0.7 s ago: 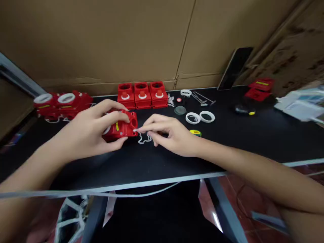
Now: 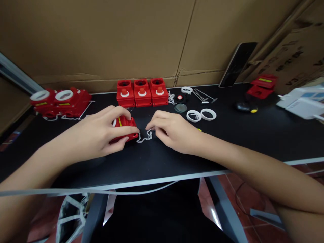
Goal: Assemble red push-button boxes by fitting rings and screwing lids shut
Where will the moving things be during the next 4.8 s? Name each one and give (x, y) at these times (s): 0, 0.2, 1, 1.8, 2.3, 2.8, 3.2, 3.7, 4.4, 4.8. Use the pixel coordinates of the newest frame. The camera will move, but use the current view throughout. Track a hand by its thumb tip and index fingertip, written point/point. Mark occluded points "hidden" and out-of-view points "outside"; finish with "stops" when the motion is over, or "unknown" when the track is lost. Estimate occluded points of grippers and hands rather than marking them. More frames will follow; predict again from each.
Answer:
red push-button box with white ring: (123, 128) (124, 129) (125, 138) (123, 139) (121, 140) (120, 139) (116, 135) (80, 138) stops
white string: (145, 138) (145, 138) (145, 139) (143, 142) (154, 126) (159, 123) (148, 130) (146, 140) (143, 141) (141, 141)
left hand: (127, 135)/(136, 132) (127, 137)/(136, 134) (128, 145)/(133, 143) (127, 144)/(128, 143) (124, 143)/(127, 143) (124, 141)/(124, 142) (122, 137)/(122, 133) (145, 143)/(146, 142) (140, 137)/(142, 139) (138, 137)/(143, 139)
right hand: (154, 128)/(145, 133) (155, 130)/(149, 132) (153, 130)/(148, 132) (149, 132)/(152, 135) (178, 110)/(176, 112) (189, 106)/(195, 106) (166, 118)/(164, 123) (149, 140)/(157, 142) (198, 98)/(195, 99) (208, 84)/(202, 86)

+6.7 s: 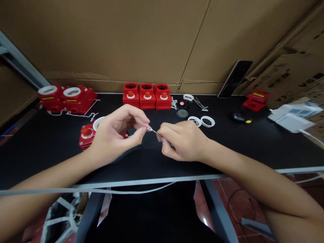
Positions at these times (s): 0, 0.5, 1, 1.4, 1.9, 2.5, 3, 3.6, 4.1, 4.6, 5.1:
white string: (149, 129) (149, 129) (149, 128) (148, 127) (144, 140) (141, 139) (155, 128) (155, 127) (148, 132) (148, 132) (149, 139)
small metal hammer: (156, 133) (156, 133) (156, 133) (156, 131) (153, 139) (145, 145) (157, 144) stops
left hand: (151, 129)/(145, 125) (150, 129)/(144, 126) (153, 131)/(145, 126) (152, 130)/(150, 123) (150, 131)/(150, 135) (152, 129)/(147, 126) (156, 139)/(154, 129) (151, 138)/(151, 138) (149, 136)/(150, 133) (148, 136)/(150, 133) (150, 138)/(149, 137)
right hand: (163, 139)/(160, 142) (164, 139)/(160, 143) (165, 137)/(161, 143) (164, 135)/(162, 140) (158, 143)/(161, 146) (144, 146)/(146, 137) (150, 138)/(156, 134) (157, 125)/(159, 122) (159, 131)/(152, 123) (148, 140)/(150, 140) (139, 143)/(147, 144)

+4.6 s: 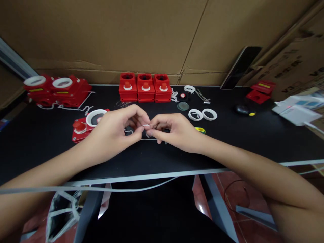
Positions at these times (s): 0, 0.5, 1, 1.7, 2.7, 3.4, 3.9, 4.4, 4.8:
white string: (146, 126) (147, 134) (144, 132) (147, 127) (141, 127) (143, 133) (147, 129) (146, 128) (144, 132)
left hand: (146, 131)/(148, 127) (148, 133)/(147, 131) (147, 139)/(145, 130) (141, 132)/(140, 140) (137, 127)/(134, 133) (141, 129)/(141, 136) (141, 133)/(142, 138) (143, 127)/(146, 131) (141, 129)/(143, 135)
right hand: (146, 134)/(148, 135) (137, 138)/(145, 138) (138, 136)/(150, 138) (149, 122)/(150, 129) (146, 130)/(145, 132) (144, 135)/(144, 140) (153, 123)/(150, 128) (146, 135)/(147, 140) (147, 133)/(147, 136)

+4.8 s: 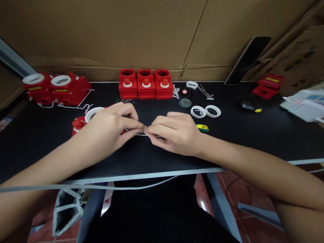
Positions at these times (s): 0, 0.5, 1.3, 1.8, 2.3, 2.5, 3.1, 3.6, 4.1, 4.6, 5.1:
left hand: (141, 127)/(143, 133) (141, 130)/(140, 135) (144, 133)/(141, 138) (145, 132)/(143, 137) (145, 129)/(142, 135) (144, 128)/(141, 133) (143, 129)/(143, 131) (144, 133)/(142, 137) (143, 133)/(141, 137) stops
right hand: (148, 131)/(148, 135) (149, 127)/(146, 131) (150, 131)/(153, 136) (150, 129)/(147, 133) (150, 130)/(147, 134) (150, 129)/(148, 134) (150, 127)/(152, 135) (149, 129)/(150, 133) (150, 130)/(147, 131) (153, 128)/(150, 132) (156, 126)/(154, 131)

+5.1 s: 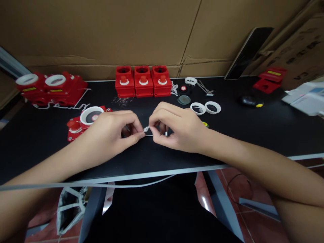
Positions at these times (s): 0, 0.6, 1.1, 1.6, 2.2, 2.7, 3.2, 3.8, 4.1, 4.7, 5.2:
red push-button box with white ring: (87, 123) (87, 123) (87, 123) (90, 125) (89, 115) (94, 93) (92, 91) (87, 92) (85, 90) (70, 77) (70, 77)
white string: (146, 129) (147, 134) (143, 141) (133, 144) (124, 138) (101, 116) (94, 109) stops
small metal hammer: (150, 136) (150, 136) (150, 136) (149, 136) (137, 134) (109, 119) (98, 107) (101, 97) (100, 91) (97, 87) (97, 87)
left hand: (143, 133)/(138, 138) (138, 140)/(133, 147) (131, 144)/(130, 149) (93, 134)/(96, 114) (76, 120)/(96, 107) (83, 81)/(105, 85) (84, 84)/(106, 88) (79, 85)/(98, 86) (77, 82)/(95, 85) (126, 108)/(130, 110) (127, 108)/(135, 108)
right hand: (153, 125)/(152, 130) (155, 127)/(151, 131) (152, 130)/(149, 128) (159, 137)/(161, 136) (150, 136)/(149, 138) (122, 122)/(120, 125) (112, 97)/(109, 102) (99, 84)/(96, 87) (101, 73)/(94, 79) (225, 60)/(218, 68) (197, 84)/(195, 90)

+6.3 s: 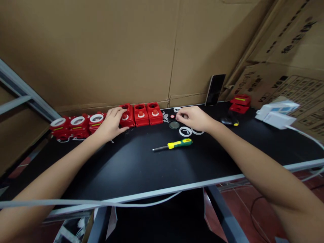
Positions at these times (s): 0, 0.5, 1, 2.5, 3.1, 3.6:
red push-button box without ring: (127, 116) (127, 118) (119, 121) (139, 138) (138, 135) (134, 134)
left hand: (128, 127)/(127, 112) (131, 128)/(129, 118) (120, 132)/(123, 114) (139, 145)/(138, 132) (139, 142)/(138, 132) (134, 140)/(132, 129)
right hand: (177, 117)/(180, 123) (176, 118)/(179, 123) (184, 111)/(184, 115) (178, 123)/(179, 126) (184, 113)/(182, 116) (177, 118)/(171, 121)

